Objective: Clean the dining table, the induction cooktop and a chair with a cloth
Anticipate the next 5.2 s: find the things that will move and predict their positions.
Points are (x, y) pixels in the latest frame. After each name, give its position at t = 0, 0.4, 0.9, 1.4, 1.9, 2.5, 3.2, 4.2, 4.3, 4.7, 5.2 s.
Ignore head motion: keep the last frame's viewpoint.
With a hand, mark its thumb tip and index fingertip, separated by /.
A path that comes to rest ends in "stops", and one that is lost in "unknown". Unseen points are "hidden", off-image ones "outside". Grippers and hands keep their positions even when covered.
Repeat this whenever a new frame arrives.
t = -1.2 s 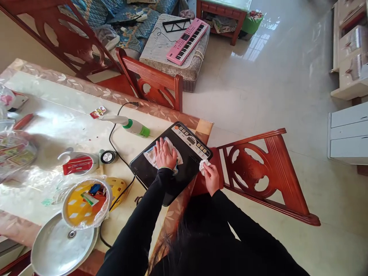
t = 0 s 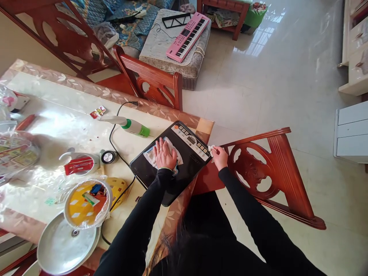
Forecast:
crumpled white tissue: (212, 150) (211, 147) (212, 159) (212, 149) (213, 153) (212, 154) (212, 152) (215, 156) (216, 153) (214, 155) (214, 151)
right hand: (213, 151)/(212, 151) (212, 149)/(211, 150) (213, 161)/(213, 162) (213, 150)/(213, 151) (214, 150)/(213, 150) (214, 152)/(213, 152) (214, 152)/(213, 151) (221, 149)/(219, 152) (219, 147)/(219, 150) (211, 162)/(212, 157) (213, 149)/(214, 151)

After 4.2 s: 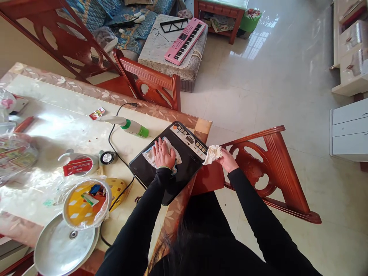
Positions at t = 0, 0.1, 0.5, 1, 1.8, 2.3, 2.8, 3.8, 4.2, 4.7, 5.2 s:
crumpled white tissue: (213, 154) (214, 152) (212, 154) (212, 150) (210, 147) (198, 140) (199, 139) (180, 138) (202, 157) (195, 146) (196, 141)
right hand: (218, 148)/(217, 151) (216, 146)/(217, 149) (209, 160)/(210, 156) (211, 148)/(211, 150) (210, 149)/(209, 151) (199, 141)/(197, 144) (201, 139)/(200, 142) (181, 139)/(179, 143) (202, 156)/(200, 159) (195, 147)/(193, 150) (198, 143)/(194, 146)

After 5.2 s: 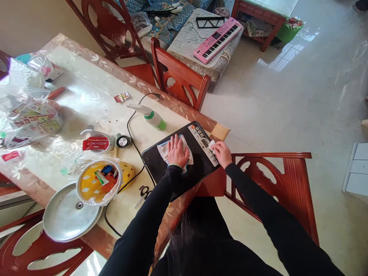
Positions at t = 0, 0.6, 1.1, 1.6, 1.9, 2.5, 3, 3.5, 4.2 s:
crumpled white tissue: (212, 145) (208, 134) (207, 135) (212, 143) (212, 144) (206, 136) (215, 140) (209, 140) (209, 139)
left hand: (187, 148)/(183, 138) (182, 160)/(176, 149) (182, 160)/(176, 149) (183, 157)/(178, 150) stops
right hand: (214, 148)/(209, 149) (211, 139)/(207, 139) (208, 138)/(205, 138) (211, 142)/(213, 145) (212, 140)/(212, 142) (206, 135)/(207, 135) (212, 135)/(214, 135) (207, 137)/(208, 137) (206, 133)/(206, 134)

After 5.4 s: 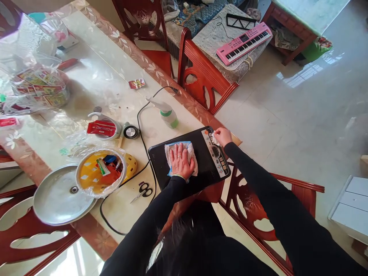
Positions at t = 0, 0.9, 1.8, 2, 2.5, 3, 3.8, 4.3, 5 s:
crumpled white tissue: (215, 139) (221, 153) (223, 157) (229, 169) (235, 178) (229, 176) (220, 171) (220, 159) (220, 153)
right hand: (215, 133)/(214, 135) (222, 148)/(221, 149) (224, 153)/(223, 155) (228, 163)/(228, 165) (235, 171)/(234, 172) (213, 177)/(217, 164) (222, 171)/(216, 169) (223, 163)/(219, 163) (219, 157)/(218, 158)

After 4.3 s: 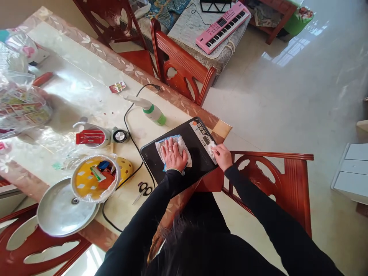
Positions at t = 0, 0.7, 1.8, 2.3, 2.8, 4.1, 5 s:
crumpled white tissue: (212, 147) (211, 141) (209, 138) (202, 141) (190, 121) (192, 119) (211, 178)
right hand: (216, 150)/(212, 151) (211, 146)/(210, 146) (211, 143)/(209, 145) (206, 144)/(204, 146) (190, 123)/(188, 124) (191, 120)/(189, 121) (213, 179)/(214, 177)

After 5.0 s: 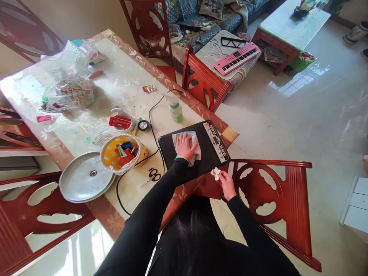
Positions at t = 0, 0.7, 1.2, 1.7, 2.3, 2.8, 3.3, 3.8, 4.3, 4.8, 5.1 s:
crumpled white tissue: (216, 173) (174, 162) (125, 156) stops
blue and white cloth: (187, 146) (184, 148) (202, 156) (192, 148) (173, 143) (171, 148) (189, 159) (175, 164) (190, 162) (203, 129) (215, 152)
left hand: (193, 143)/(192, 138) (168, 164)/(168, 161) (141, 160)/(136, 150) (174, 173)/(167, 163) (164, 168)/(165, 162) (164, 168)/(160, 157) (194, 163)/(191, 150) (174, 181)/(166, 169) (180, 178)/(172, 165) (189, 173)/(186, 155) (188, 172)/(186, 155)
right hand: (218, 171)/(218, 171) (185, 156)/(186, 149) (203, 165)/(197, 156) (188, 154)/(181, 144) (173, 153)/(167, 143) (170, 155)/(165, 145) (187, 167)/(183, 156) (176, 169)/(168, 160) (190, 170)/(181, 157) (198, 131)/(199, 123) (211, 155)/(208, 143)

